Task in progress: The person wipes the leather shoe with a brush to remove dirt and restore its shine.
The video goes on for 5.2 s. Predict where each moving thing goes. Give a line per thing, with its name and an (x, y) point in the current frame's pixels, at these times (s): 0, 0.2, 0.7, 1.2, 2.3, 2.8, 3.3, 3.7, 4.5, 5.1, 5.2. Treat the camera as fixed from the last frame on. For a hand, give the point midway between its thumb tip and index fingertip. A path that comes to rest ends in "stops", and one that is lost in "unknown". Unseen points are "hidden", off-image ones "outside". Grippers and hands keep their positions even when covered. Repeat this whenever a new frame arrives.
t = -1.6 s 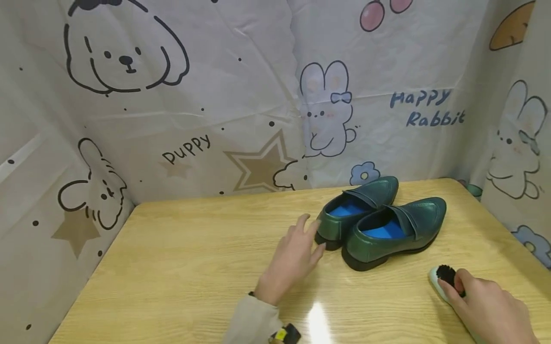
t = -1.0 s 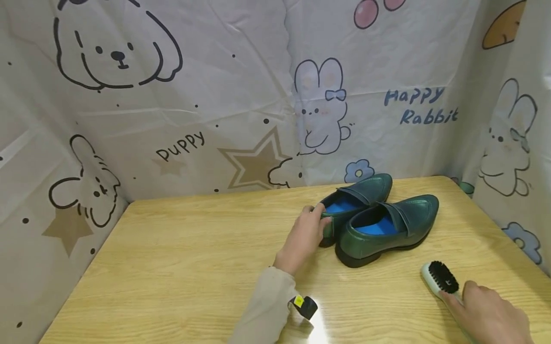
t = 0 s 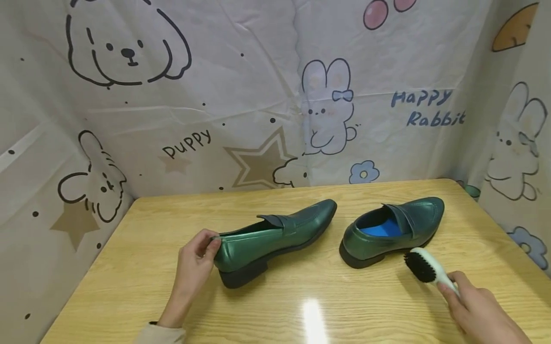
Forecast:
dark green leather loafer: (275, 239) (277, 262) (307, 303) (354, 289) (340, 283) (340, 282) (338, 280) (338, 276) (341, 271) (340, 274) (340, 276)
pale green shoe brush: (433, 272) (423, 265) (380, 264) (309, 289) (294, 296) (294, 296) (301, 293) (304, 289) (315, 273) (313, 284) (311, 290)
left hand: (219, 237) (208, 252) (232, 267) (269, 261) (272, 287) (273, 288) (272, 287) (272, 285) stops
right hand: (426, 279) (417, 273) (373, 260) (303, 292) (289, 301) (288, 298) (294, 295) (297, 293) (308, 280) (306, 289) (306, 289)

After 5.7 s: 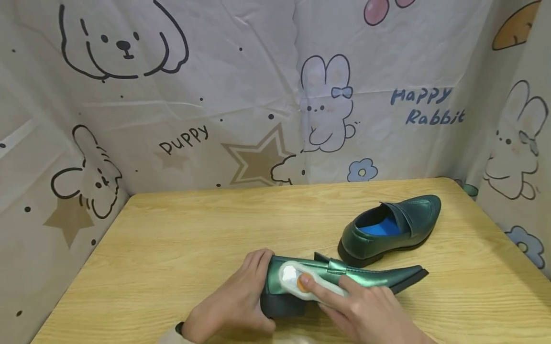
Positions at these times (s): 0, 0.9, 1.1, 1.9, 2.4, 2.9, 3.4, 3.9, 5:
dark green leather loafer: (337, 272) (336, 275) (340, 270) (336, 272) (335, 273) (334, 275) (333, 267) (311, 287) (308, 294)
pale green shoe brush: (312, 285) (315, 287) (324, 272) (315, 286) (318, 285) (315, 291) (319, 281) (327, 272) (328, 279)
right hand: (306, 287) (309, 289) (316, 283) (308, 290) (313, 288) (312, 290) (314, 287) (318, 282) (321, 286)

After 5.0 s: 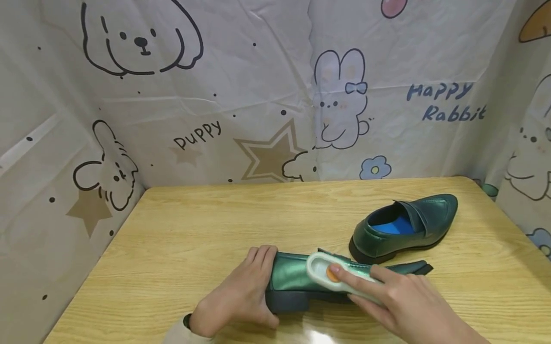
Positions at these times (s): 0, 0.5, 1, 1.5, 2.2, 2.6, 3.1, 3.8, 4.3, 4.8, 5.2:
dark green leather loafer: (319, 290) (319, 291) (341, 268) (341, 263) (330, 293) (340, 263) (339, 264) (314, 269) stops
pale green shoe brush: (339, 276) (337, 277) (329, 289) (339, 280) (345, 281) (343, 285) (345, 291) (354, 275) (357, 269) (345, 276) (352, 272)
left hand: (274, 278) (274, 278) (273, 278) (274, 278) (275, 277) (275, 276) (275, 275) (263, 267) (256, 266) (258, 269) (268, 268)
right hand: (332, 283) (330, 284) (325, 289) (333, 287) (340, 287) (336, 290) (340, 293) (345, 283) (348, 278) (337, 286) (343, 282)

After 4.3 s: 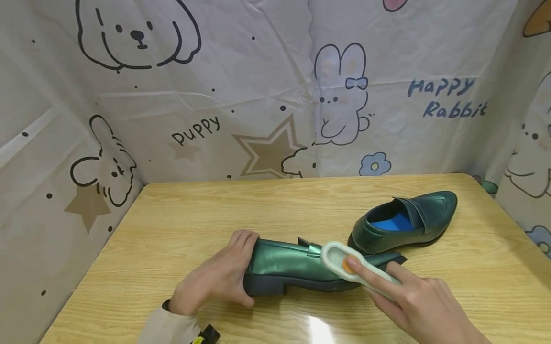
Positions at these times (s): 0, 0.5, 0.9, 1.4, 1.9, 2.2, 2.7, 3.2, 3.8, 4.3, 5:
pale green shoe brush: (356, 268) (344, 274) (350, 270) (356, 271) (355, 281) (360, 273) (364, 275) (373, 278) (392, 266) (406, 265) (405, 270)
left hand: (255, 263) (257, 266) (267, 265) (274, 266) (274, 268) unknown
right hand: (346, 276) (335, 284) (341, 280) (347, 279) (352, 284) (352, 281) (358, 280) (365, 282) (381, 276) (392, 271) (396, 273)

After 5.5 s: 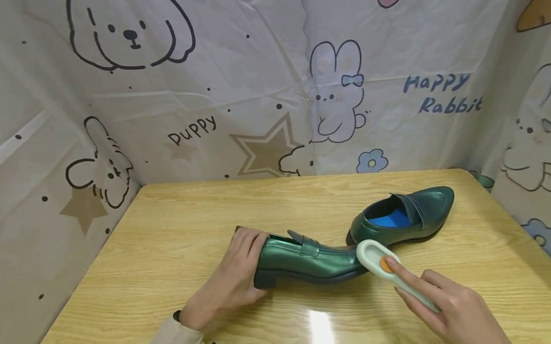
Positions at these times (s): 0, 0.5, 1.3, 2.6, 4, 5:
dark green leather loafer: (308, 260) (301, 259) (302, 269) (299, 264) stops
pale green shoe brush: (392, 269) (386, 262) (381, 296) (378, 268) (359, 274) (356, 271)
right hand: (382, 271) (378, 271) (374, 297) (368, 276) (352, 277) (349, 274)

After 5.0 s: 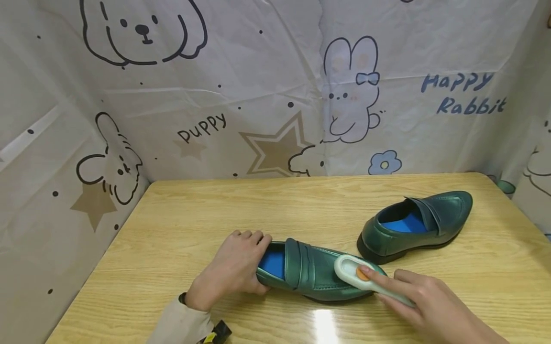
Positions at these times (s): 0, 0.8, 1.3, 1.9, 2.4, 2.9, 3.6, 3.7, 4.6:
pale green shoe brush: (368, 277) (376, 263) (355, 296) (371, 266) (366, 272) (353, 295) (355, 281) (363, 269) (352, 259)
right hand: (361, 280) (365, 266) (350, 294) (363, 271) (359, 276) (349, 295) (351, 282) (354, 273) (343, 262)

